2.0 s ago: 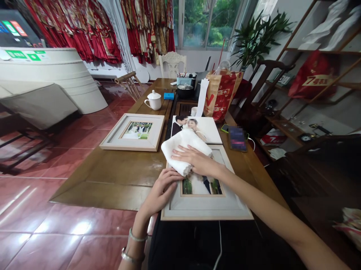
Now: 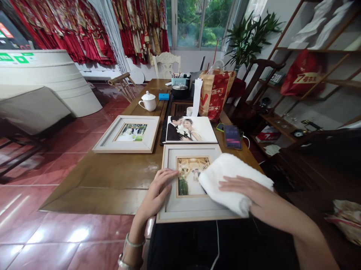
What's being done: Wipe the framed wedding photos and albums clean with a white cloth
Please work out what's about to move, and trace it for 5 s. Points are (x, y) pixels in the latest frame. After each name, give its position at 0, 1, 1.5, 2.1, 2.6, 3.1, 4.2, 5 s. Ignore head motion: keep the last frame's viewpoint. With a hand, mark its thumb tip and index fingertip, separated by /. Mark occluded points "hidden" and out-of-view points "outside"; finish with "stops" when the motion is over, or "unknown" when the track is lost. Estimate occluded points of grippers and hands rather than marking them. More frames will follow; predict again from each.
folded white cloth: (234, 182) (233, 177) (205, 193) (216, 158) (212, 184) (217, 160) (198, 215) (222, 160)
left hand: (171, 184)/(180, 174) (168, 184)/(174, 173) (167, 183)/(174, 171) (170, 183)/(181, 178) (169, 183)/(180, 177) (169, 183)/(180, 176) (169, 180)/(177, 171) (168, 180)/(178, 173)
right hand: (251, 205)/(220, 191) (248, 195)/(220, 183) (226, 218)/(192, 204) (213, 173)/(195, 156) (223, 209)/(191, 188) (219, 180)/(197, 161) (213, 247)/(172, 226) (223, 180)/(200, 161)

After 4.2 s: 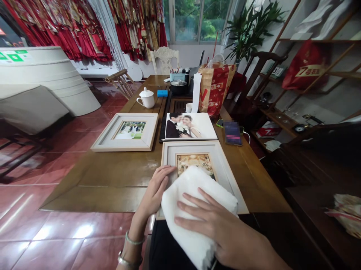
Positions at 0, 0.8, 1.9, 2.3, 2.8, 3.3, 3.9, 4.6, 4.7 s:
folded white cloth: (197, 211) (222, 156) (221, 178) (232, 171) (207, 182) (223, 175) (199, 192) (198, 148) (187, 151)
right hand: (212, 243)/(172, 224) (223, 176)/(200, 158) (239, 202)/(204, 188) (249, 191)/(218, 176) (215, 204)/(185, 187) (243, 195)/(212, 181) (220, 218)/(188, 205) (198, 160)/(182, 151) (191, 165)/(172, 156)

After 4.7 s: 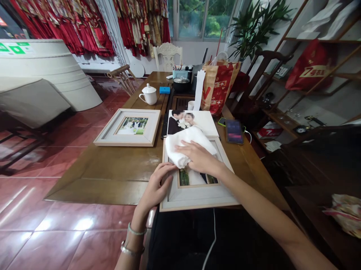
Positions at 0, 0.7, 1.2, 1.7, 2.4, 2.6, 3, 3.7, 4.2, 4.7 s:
folded white cloth: (189, 147) (216, 155) (228, 192) (211, 167) (224, 166) (205, 189) (226, 183) (208, 201) (221, 147) (193, 146)
right hand: (193, 161)/(174, 152) (217, 169)/(200, 156) (251, 215)/(216, 202) (218, 187)/(192, 175) (225, 186)/(200, 168) (221, 218)/(183, 198) (240, 211)/(202, 189) (232, 231)/(188, 213) (218, 157)/(202, 144) (198, 161)/(177, 153)

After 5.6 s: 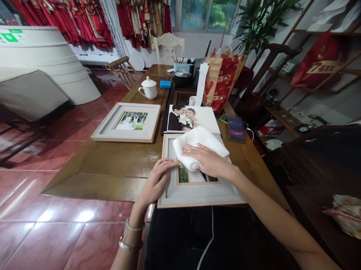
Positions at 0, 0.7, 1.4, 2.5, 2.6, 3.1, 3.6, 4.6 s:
folded white cloth: (199, 149) (220, 186) (228, 165) (212, 190) (212, 180) (195, 194) (234, 161) (207, 183)
left hand: (169, 171)/(180, 166) (170, 170)/(180, 166) (169, 171)/(179, 165) (169, 170)/(178, 157) (169, 169)/(178, 157) (165, 166)/(176, 156) (171, 172)/(178, 160) (170, 172)/(180, 161)
right hand: (203, 164)/(181, 155) (236, 216)/(198, 197) (232, 189)/(203, 170) (225, 212)/(190, 198) (224, 204)/(192, 189) (208, 225)/(172, 209) (233, 181)/(211, 161) (225, 209)/(186, 190)

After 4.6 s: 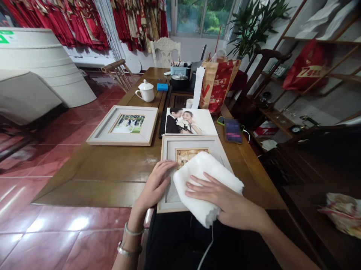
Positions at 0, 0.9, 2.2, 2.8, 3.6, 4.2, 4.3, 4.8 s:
folded white cloth: (206, 186) (192, 154) (227, 147) (221, 157) (232, 181) (192, 171) (198, 184) (225, 145)
left hand: (169, 176)/(179, 165) (168, 178)/(179, 173) (168, 176)/(180, 169) (168, 176)/(180, 169) (170, 173)/(177, 162) (169, 171)/(171, 155) (169, 171)/(172, 156) (171, 173)/(179, 163)
right hand: (225, 212)/(185, 194) (202, 171)/(174, 164) (228, 163)/(206, 148) (233, 174)/(204, 164) (245, 201)/(212, 193) (197, 193)/(167, 181) (212, 208)/(175, 201) (226, 160)/(206, 144)

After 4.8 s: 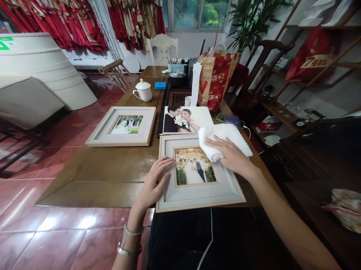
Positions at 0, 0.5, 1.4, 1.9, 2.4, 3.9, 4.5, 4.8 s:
folded white cloth: (224, 143) (211, 201) (227, 211) (216, 167) (229, 185) (194, 180) (194, 148) (200, 148)
left hand: (169, 173)/(176, 162) (167, 171)/(176, 159) (164, 171)/(175, 160) (165, 171)/(174, 159) (168, 172)/(174, 158) (165, 170)/(169, 155) (169, 177)/(178, 169) (168, 177)/(179, 173)
right hand: (226, 158)/(204, 143) (238, 222)/(196, 223) (248, 227)/(214, 225) (214, 190)/(191, 168) (246, 204)/(215, 196) (211, 199)/(175, 193) (197, 161)/(176, 151) (208, 164)/(184, 155)

